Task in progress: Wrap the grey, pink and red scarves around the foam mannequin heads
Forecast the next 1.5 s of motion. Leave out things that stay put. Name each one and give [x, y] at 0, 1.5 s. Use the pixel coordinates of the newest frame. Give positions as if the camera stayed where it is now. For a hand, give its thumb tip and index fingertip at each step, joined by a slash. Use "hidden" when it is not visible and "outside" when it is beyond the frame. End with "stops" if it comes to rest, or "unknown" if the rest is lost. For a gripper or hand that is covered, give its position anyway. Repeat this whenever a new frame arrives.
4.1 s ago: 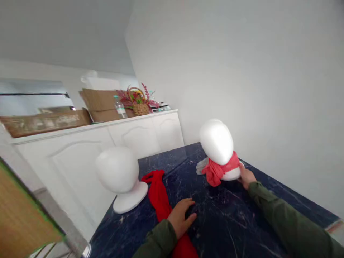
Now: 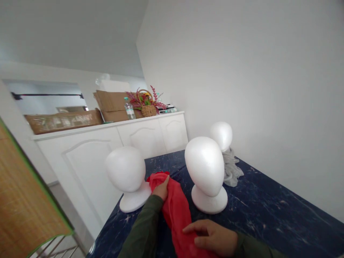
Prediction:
pink scarf: [176, 210] [190, 230]
right hand: [196, 247]/[184, 231] [214, 183]/[212, 175]

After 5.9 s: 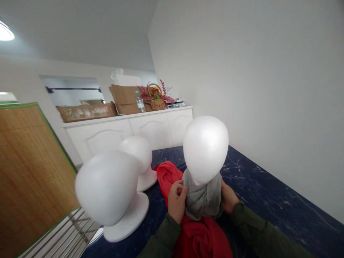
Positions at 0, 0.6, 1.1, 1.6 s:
white foam mannequin head: [206, 155] [211, 152] [216, 150] [201, 159]
grey scarf: [203, 199] [204, 200] [205, 198] [212, 204]
left hand: [186, 187]/[185, 192] [178, 183]/[175, 182] [179, 185]/[176, 187] [183, 184]/[190, 184]

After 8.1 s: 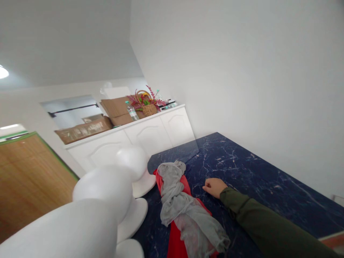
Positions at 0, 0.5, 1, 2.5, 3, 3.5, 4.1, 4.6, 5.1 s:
white foam mannequin head: hidden [157, 159] [191, 157] [197, 157] stops
grey scarf: [184, 206] [184, 206] [184, 206] [191, 208] [188, 198] [186, 190] [190, 170] [226, 168] [236, 152]
right hand: [204, 186]/[207, 190] [208, 171]/[194, 175] unknown

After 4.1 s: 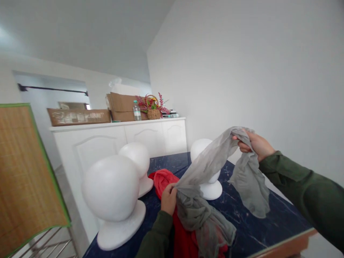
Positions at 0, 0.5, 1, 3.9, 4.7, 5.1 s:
grey scarf: [204, 172] [245, 169] [243, 163] [220, 198] [217, 197] [216, 195]
left hand: [177, 189]/[180, 187] [227, 200]/[218, 177] [204, 183]/[203, 187] [204, 191]/[202, 184] [216, 199]/[206, 183] [217, 200]/[204, 184]
right hand: [241, 129]/[235, 139] [264, 118]/[268, 134] unknown

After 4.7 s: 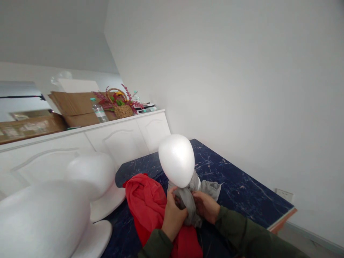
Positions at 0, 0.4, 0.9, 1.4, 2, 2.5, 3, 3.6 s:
white foam mannequin head: [177, 164] [177, 164] [177, 164] [177, 164] [177, 164] [189, 148] [189, 136] [194, 136]
grey scarf: [191, 201] [190, 198] [189, 201] [185, 201] [185, 197] [191, 186] [196, 160] [196, 159]
left hand: [189, 205]/[178, 188] [190, 206]/[177, 188] [185, 203]/[176, 188] [176, 199]/[173, 188] [174, 204]/[174, 192] [176, 202]/[174, 187] [177, 203]/[173, 190] [170, 200]/[171, 191]

